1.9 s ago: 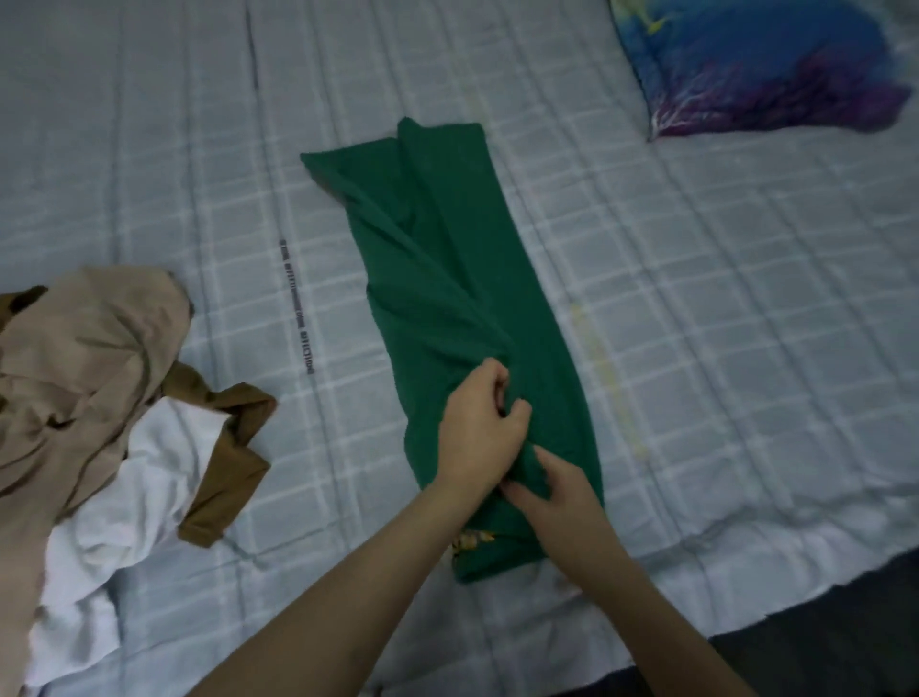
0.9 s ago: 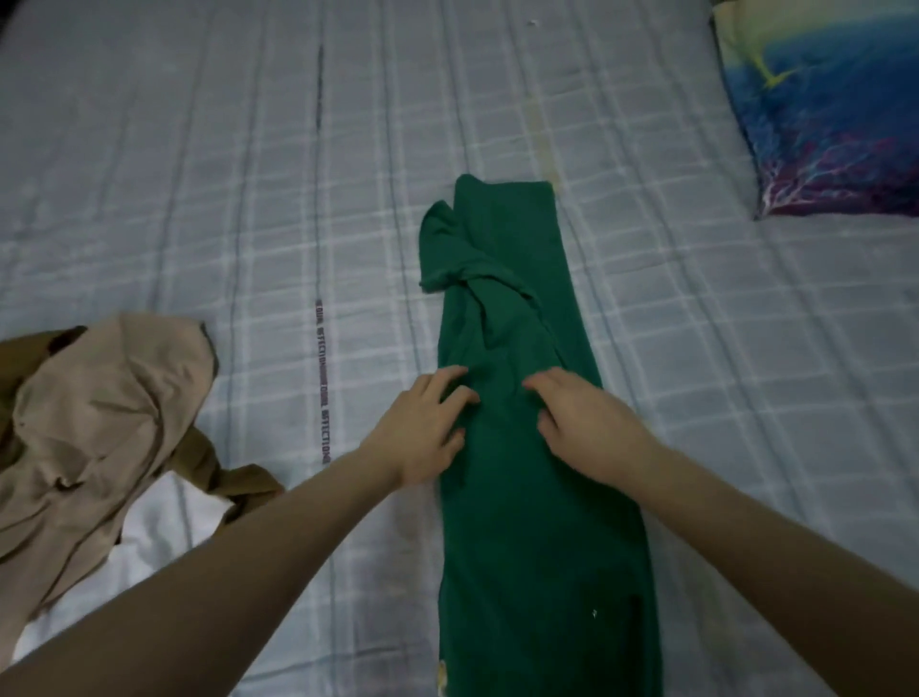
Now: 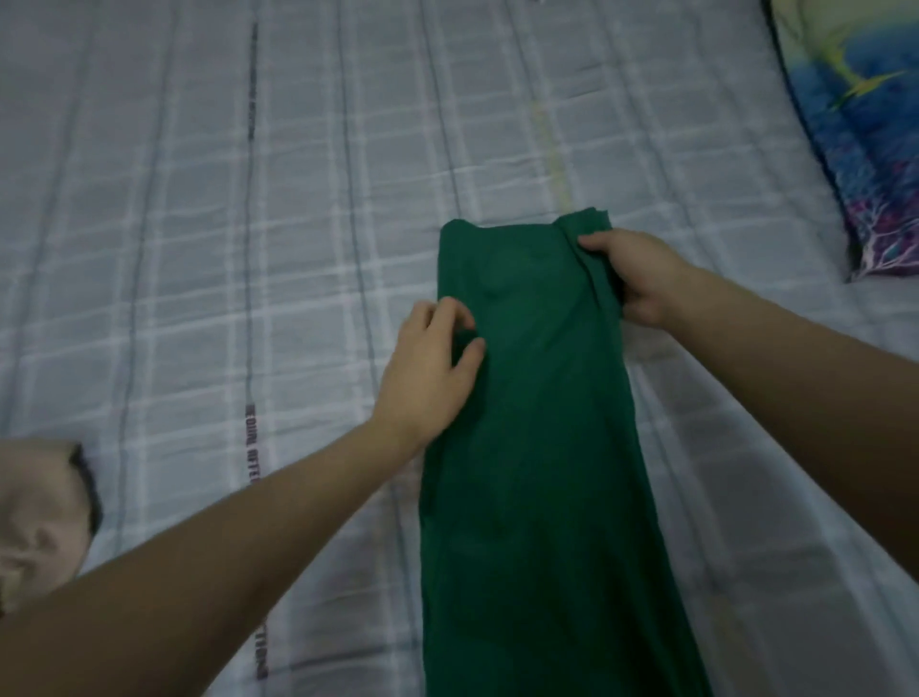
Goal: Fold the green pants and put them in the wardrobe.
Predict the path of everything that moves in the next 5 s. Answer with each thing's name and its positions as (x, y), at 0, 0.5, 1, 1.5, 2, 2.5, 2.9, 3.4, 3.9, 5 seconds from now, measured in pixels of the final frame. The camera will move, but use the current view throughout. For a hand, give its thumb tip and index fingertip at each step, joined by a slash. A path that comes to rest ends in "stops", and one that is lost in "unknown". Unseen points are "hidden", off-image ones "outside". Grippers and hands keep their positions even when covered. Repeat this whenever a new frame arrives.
green pants: (538, 460) (529, 458) (540, 494) (554, 610) outside outside outside outside outside outside
left hand: (476, 340)/(469, 333) (440, 302)/(467, 275) (531, 401)/(524, 346) outside outside outside outside unknown
right hand: (574, 247)/(562, 251) (609, 237)/(621, 194) (542, 356)/(543, 302) outside/(610, 635) outside outside outside unknown

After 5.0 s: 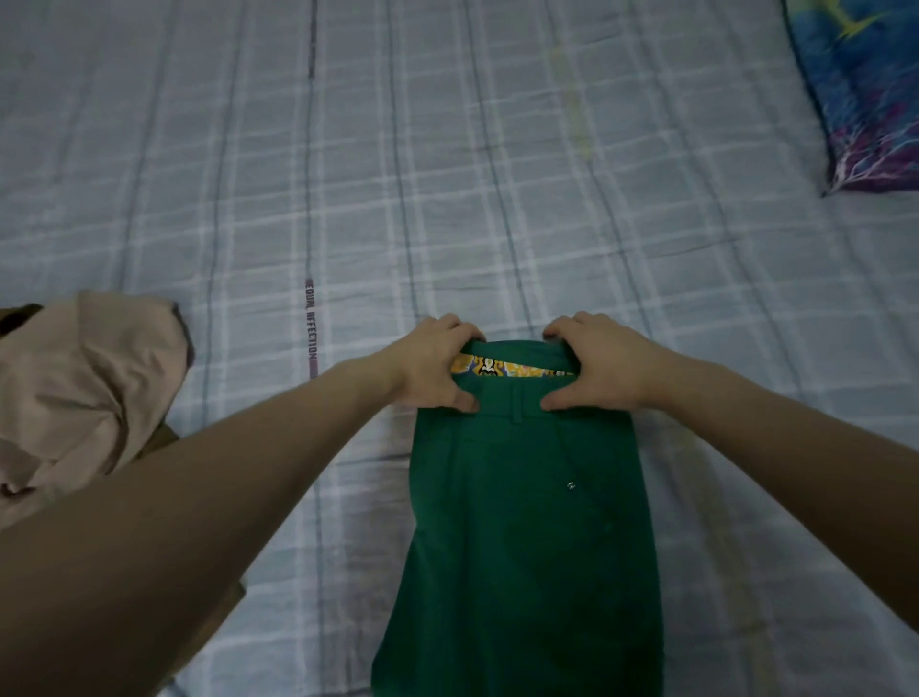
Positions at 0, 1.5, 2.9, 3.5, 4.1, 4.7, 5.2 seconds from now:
green pants: (528, 517) outside (507, 667) outside hidden hidden hidden
left hand: (474, 405)/(480, 336) outside (463, 586)/(484, 525) outside unknown
right hand: (542, 402)/(545, 340) outside (543, 614)/(542, 547) outside unknown

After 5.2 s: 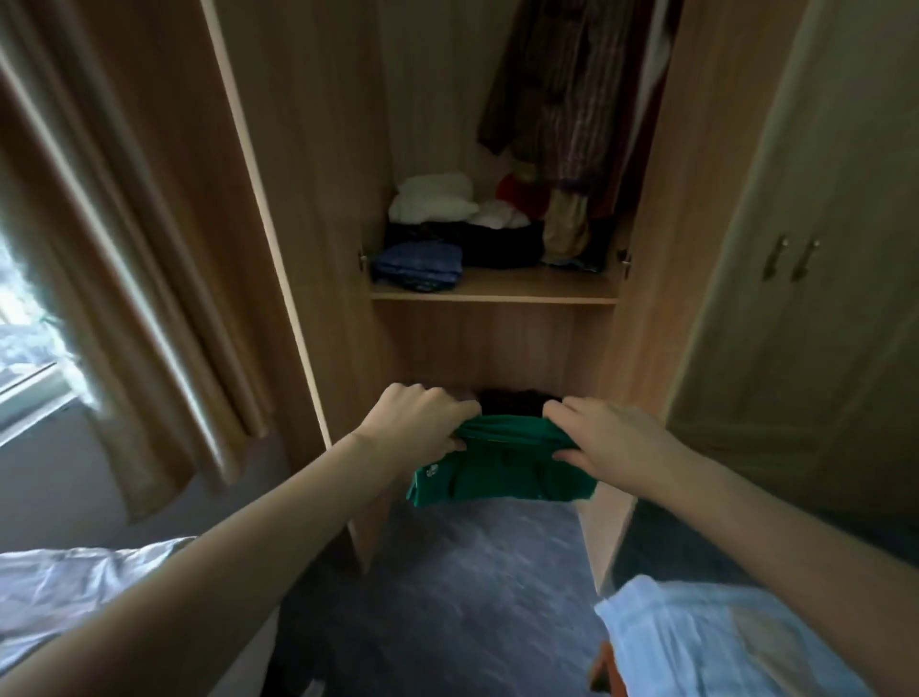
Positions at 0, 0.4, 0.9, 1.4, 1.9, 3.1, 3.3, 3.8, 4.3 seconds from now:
green pants: (505, 460) (499, 340) (470, 295) (463, 270) (493, 225) (501, 270) (498, 271) (499, 271) (498, 254)
left hand: (471, 438)/(483, 405) (468, 330)/(475, 307) (448, 289)/(452, 274) (449, 269)/(455, 256) (468, 234)/(480, 222) (499, 272)/(494, 255) (495, 269)/(487, 259) (494, 270)/(492, 263) (511, 259)/(514, 248)
right hand: (546, 450)/(545, 416) (529, 335)/(526, 312) (498, 296)/(498, 280) (484, 259)/(483, 249) (519, 224)/(512, 213) (501, 270)/(512, 261) (501, 270)/(511, 269) (502, 268)/(509, 262) (520, 259)/(530, 252)

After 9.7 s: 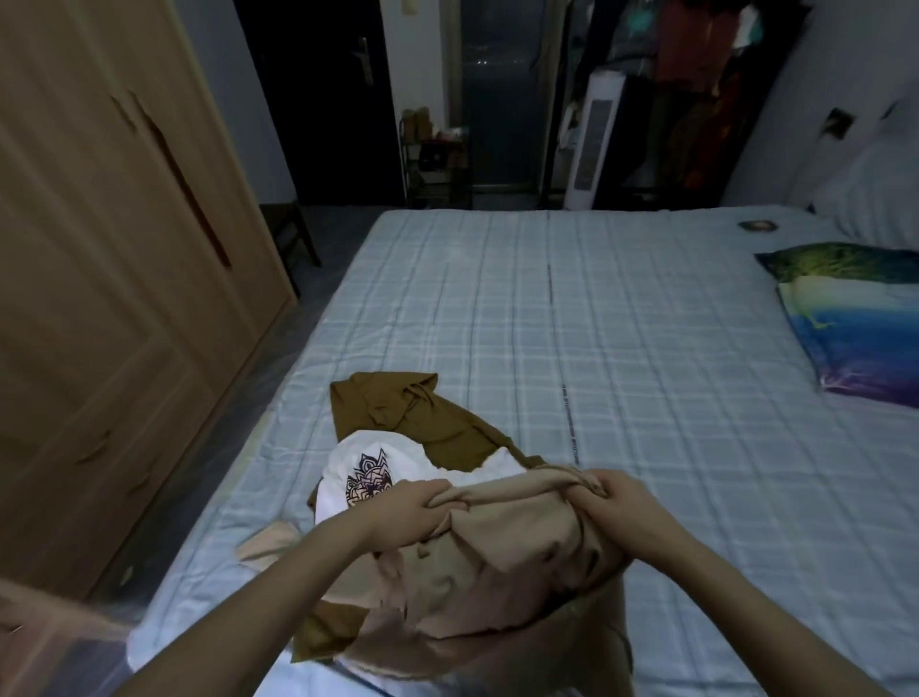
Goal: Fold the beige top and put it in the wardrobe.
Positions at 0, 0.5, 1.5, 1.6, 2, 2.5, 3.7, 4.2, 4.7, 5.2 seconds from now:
beige long-sleeved top: (495, 575) (602, 546) (756, 423) (747, 431) (778, 439) (798, 443) (738, 369) (708, 402) (703, 183) (745, 242)
left hand: (462, 505)/(453, 518) (552, 476)/(562, 484) (810, 350)/(778, 337) (800, 360)/(775, 341) (769, 411)/(759, 405) (706, 356)/(691, 355) (676, 303)/(645, 310) (578, 346)/(584, 353) (577, 82)/(582, 79) (642, 235)/(638, 223)
right hand: (567, 485)/(575, 513) (698, 474)/(748, 508) (833, 373)/(822, 350) (814, 377)/(800, 360) (837, 317)/(847, 336) outside (894, 299)/(875, 310) (870, 373)/(875, 378) (905, 95)/(887, 80) (884, 241)/(871, 272)

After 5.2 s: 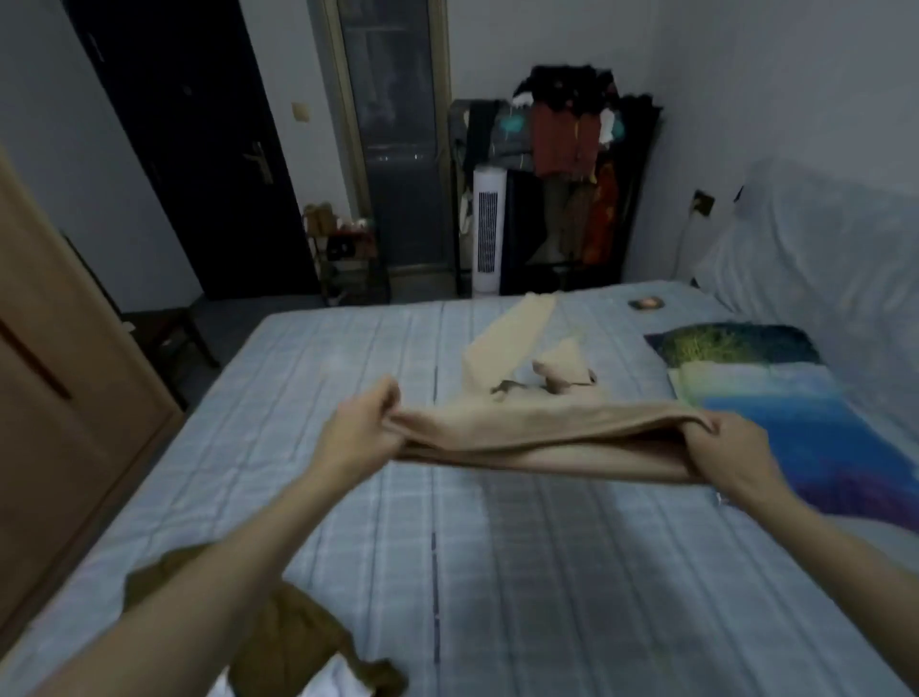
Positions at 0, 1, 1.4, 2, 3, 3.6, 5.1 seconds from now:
beige long-sleeved top: (538, 417) (535, 673) outside outside (558, 636) (585, 622) (561, 643)
left hand: (403, 426)/(393, 412) outside outside outside (591, 599)/(575, 556) (575, 536)/(571, 526) (517, 563)/(507, 534)
right hand: (686, 419)/(688, 447) outside outside outside (628, 491)/(627, 489) (765, 569)/(758, 565) (589, 636)/(567, 590)

